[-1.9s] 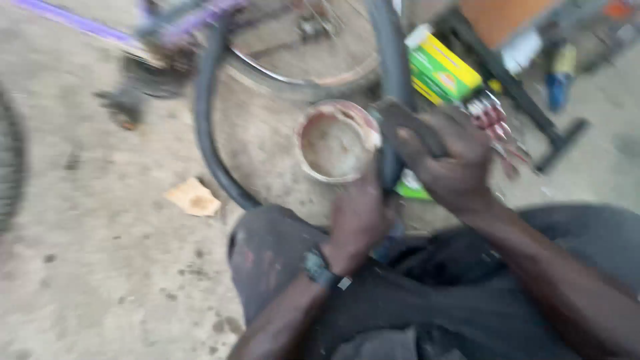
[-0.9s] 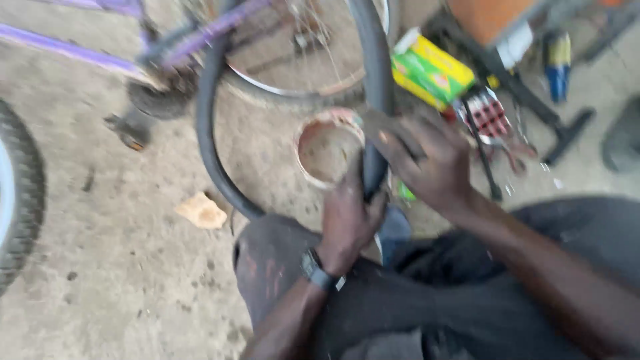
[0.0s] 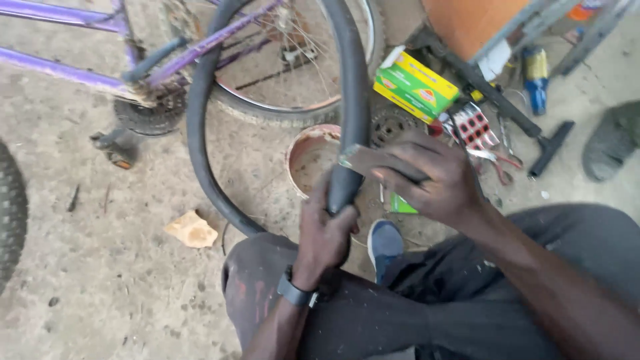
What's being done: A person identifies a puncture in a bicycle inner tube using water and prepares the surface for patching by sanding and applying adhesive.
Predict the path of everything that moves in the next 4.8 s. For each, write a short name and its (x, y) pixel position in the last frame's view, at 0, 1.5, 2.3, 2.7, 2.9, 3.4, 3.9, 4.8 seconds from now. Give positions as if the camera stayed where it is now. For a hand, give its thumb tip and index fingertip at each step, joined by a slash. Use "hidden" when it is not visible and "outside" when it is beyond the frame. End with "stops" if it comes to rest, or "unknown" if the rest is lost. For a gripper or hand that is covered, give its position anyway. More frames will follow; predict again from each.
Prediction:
black bicycle inner tube: (354, 85) (362, 104) (364, 109) (371, 86) (366, 78) (369, 76) (361, 83) (367, 86)
dark flat sanding block: (380, 163) (372, 188) (422, 155) (394, 172) (390, 164) (391, 176) (383, 173) (389, 171)
left hand: (356, 211)/(348, 168) (374, 213)/(352, 174) (366, 227)/(351, 175) (379, 209)/(370, 180) (365, 201)/(343, 150) (366, 211)/(345, 174) (364, 209)/(354, 174) (377, 216)/(370, 167)
right hand: (368, 165)/(373, 159) (359, 183)/(358, 175) (429, 173)/(443, 158) (379, 174)/(374, 156) (395, 175)/(399, 155) (381, 180)/(383, 165) (374, 177)/(374, 169) (384, 176)/(385, 159)

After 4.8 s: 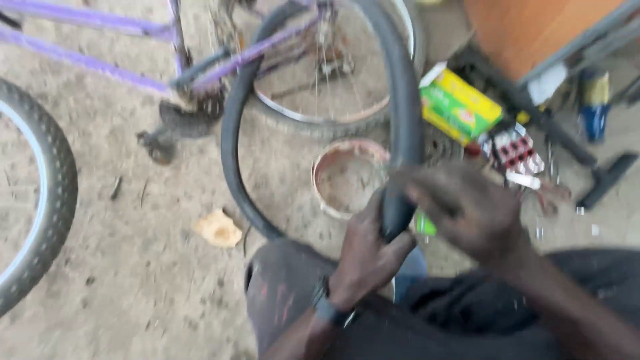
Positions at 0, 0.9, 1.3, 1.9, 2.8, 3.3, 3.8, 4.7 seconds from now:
black bicycle inner tube: (404, 100) (401, 111) (409, 112) (412, 112) (399, 116) (419, 110) (405, 116) (502, 74)
dark flat sanding block: (420, 190) (415, 198) (409, 182) (432, 189) (422, 202) (424, 202) (417, 199) (453, 197)
left hand: (404, 234)/(401, 183) (389, 228)/(387, 196) (404, 247)/(396, 212) (400, 229)/(389, 177) (398, 231)/(371, 181) (421, 237)/(408, 195) (394, 238)/(395, 207) (524, 167)/(489, 131)
right hand: (415, 195)/(417, 178) (408, 202)/(416, 180) (414, 189)/(412, 167) (432, 196)/(435, 182) (421, 211)/(422, 189) (413, 205)/(406, 184) (412, 206)/(418, 187) (524, 150)/(523, 151)

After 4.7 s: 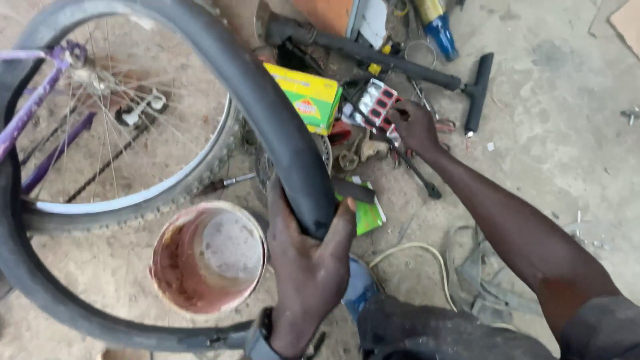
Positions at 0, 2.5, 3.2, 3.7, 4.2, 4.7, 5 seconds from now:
black bicycle inner tube: (255, 95) (64, 140) (49, 195) outside outside outside outside
yellow glue tube: hidden hidden (244, 245) (165, 334) outside outside outside
sheet of red and black tire patches: (376, 104) (383, 132) stops
left hand: (347, 203)/(294, 165) (189, 282)/(152, 213) (176, 300)/(154, 259) outside/(115, 324) outside/(116, 339) outside/(95, 341) outside/(81, 345)
right hand: (390, 110)/(391, 109) (404, 70)/(402, 69) (243, 266)/(227, 256) (150, 316)/(176, 293) outside/(136, 331) outside outside

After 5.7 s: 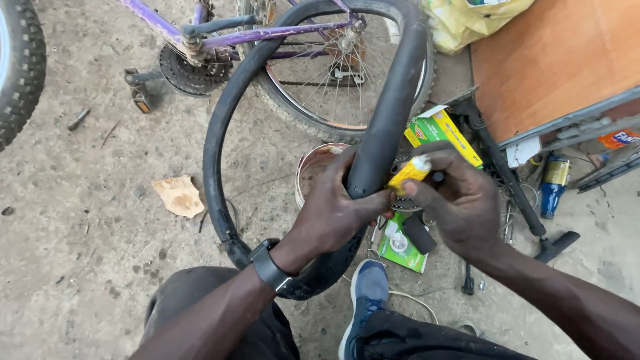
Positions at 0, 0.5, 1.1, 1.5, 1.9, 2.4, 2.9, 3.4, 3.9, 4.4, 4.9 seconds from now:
black bicycle inner tube: (396, 100) (396, 114) (401, 126) (401, 131) (403, 132) (402, 133) (400, 133) (400, 133) (401, 132) (391, 112) (389, 115)
yellow glue tube: (409, 175) (468, 168) (441, 189) (445, 191) (441, 196) (443, 197) (445, 196) (445, 189) (462, 179) (391, 203) (389, 210)
small black glue cap: (437, 178) (500, 167) hidden hidden hidden hidden hidden hidden hidden (422, 207) hidden
left hand: (398, 195)/(386, 169) (388, 209)/(371, 156) (384, 221)/(371, 166) (384, 225)/(370, 168) (382, 226)/(371, 170) (380, 225)/(371, 173) (382, 225)/(371, 172) (385, 221)/(373, 171) (385, 220)/(378, 174) (381, 207)/(370, 180) (380, 212)/(372, 184)
right hand: (407, 183)/(418, 170) (445, 175)/(459, 148) (427, 197)/(433, 182) (430, 197)/(435, 184) (426, 201)/(429, 190) (426, 202)/(428, 195) (429, 204)/(430, 190) (432, 194)/(436, 181) (449, 188)/(452, 170) (384, 222)/(390, 207) (412, 229)/(401, 187)

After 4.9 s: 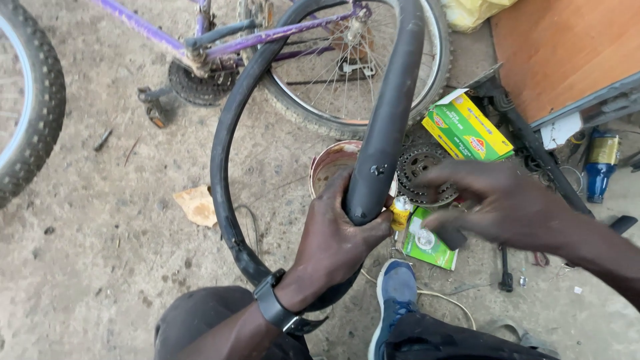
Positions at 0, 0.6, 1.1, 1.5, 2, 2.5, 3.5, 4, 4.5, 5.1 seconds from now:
black bicycle inner tube: (393, 110) (396, 118) (397, 119) (399, 121) (398, 124) (408, 128) (394, 118) (390, 121) (395, 119) (396, 124)
yellow glue tube: (400, 213) (401, 217) (398, 218) (399, 218) (397, 223) (400, 227) (391, 213) (386, 217) (391, 215) (389, 225)
left hand: (389, 217)/(380, 186) (391, 226)/(382, 181) (391, 227)/(376, 177) (389, 229)/(378, 183) (383, 230)/(376, 180) (387, 231)/(379, 183) (382, 219)/(375, 181) (379, 223)/(368, 184) (382, 222)/(376, 185) (381, 227)/(370, 176)
right hand: (428, 231)/(415, 185) (418, 206)/(390, 186) (422, 203)/(395, 181) (425, 197)/(396, 179) (411, 219)/(380, 201) (412, 223)/(381, 203) (417, 211)/(398, 183) (407, 220)/(384, 187) (415, 209)/(394, 177) (405, 227)/(380, 199)

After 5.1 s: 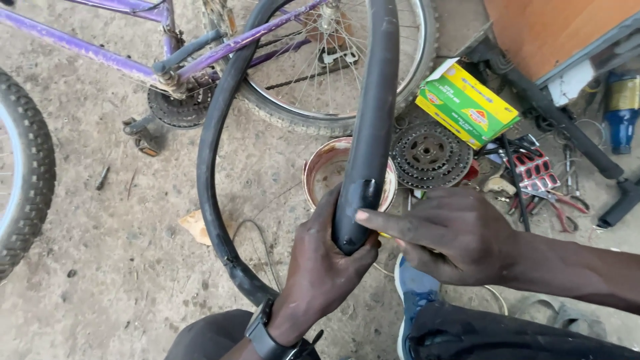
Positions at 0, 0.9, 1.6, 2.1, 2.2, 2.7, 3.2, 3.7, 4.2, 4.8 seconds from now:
black bicycle inner tube: (374, 125) (359, 113) (359, 130) (366, 132) (368, 132) (370, 137) (369, 135) (365, 129) (356, 117) (359, 125)
yellow glue tube: (385, 235) (392, 221) (420, 201) (423, 200) (423, 200) (421, 204) (426, 198) (404, 205) (380, 218) (375, 225)
left hand: (376, 239)/(357, 184) (375, 231)/(363, 200) (363, 233)/(342, 183) (365, 235)/(346, 185) (367, 234)/(346, 184) (370, 234)/(348, 182) (371, 235)/(349, 185) (376, 236)/(351, 179) (373, 227)/(350, 184) (366, 234)/(355, 195)
right hand: (399, 239)/(366, 214) (393, 242)/(392, 218) (407, 213)/(405, 196) (409, 209)/(408, 196) (410, 210)/(410, 195) (404, 213)/(405, 198) (412, 208)/(412, 193) (408, 223)/(402, 198) (382, 236)/(381, 217) (394, 241)/(362, 185)

